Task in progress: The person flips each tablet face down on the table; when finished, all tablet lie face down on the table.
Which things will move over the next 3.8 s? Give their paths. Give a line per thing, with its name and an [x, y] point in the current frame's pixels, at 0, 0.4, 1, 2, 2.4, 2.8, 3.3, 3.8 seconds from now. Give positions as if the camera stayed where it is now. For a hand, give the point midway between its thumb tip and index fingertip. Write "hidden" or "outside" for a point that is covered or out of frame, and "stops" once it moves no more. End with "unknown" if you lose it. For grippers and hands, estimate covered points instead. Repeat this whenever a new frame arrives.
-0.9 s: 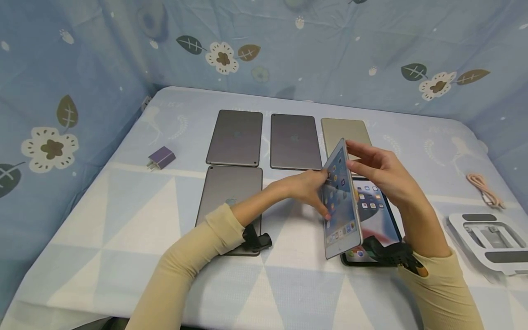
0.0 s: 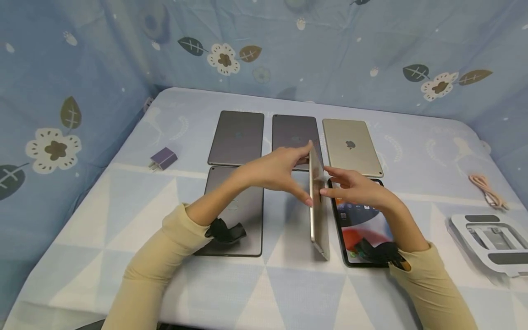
gold tablet with white bezel: [318, 202] [310, 207] [303, 211] stops
tablet with black bezel: [363, 221] [363, 221] [363, 221] [363, 221] [363, 221] [370, 219] [376, 217] [402, 213]
left hand: [312, 171] [290, 184] [273, 209] [287, 209] [332, 212] [344, 223] [352, 225] [373, 223]
right hand: [320, 178] [313, 190] [308, 198] [312, 194] [352, 190] [378, 204] [394, 191] [423, 183]

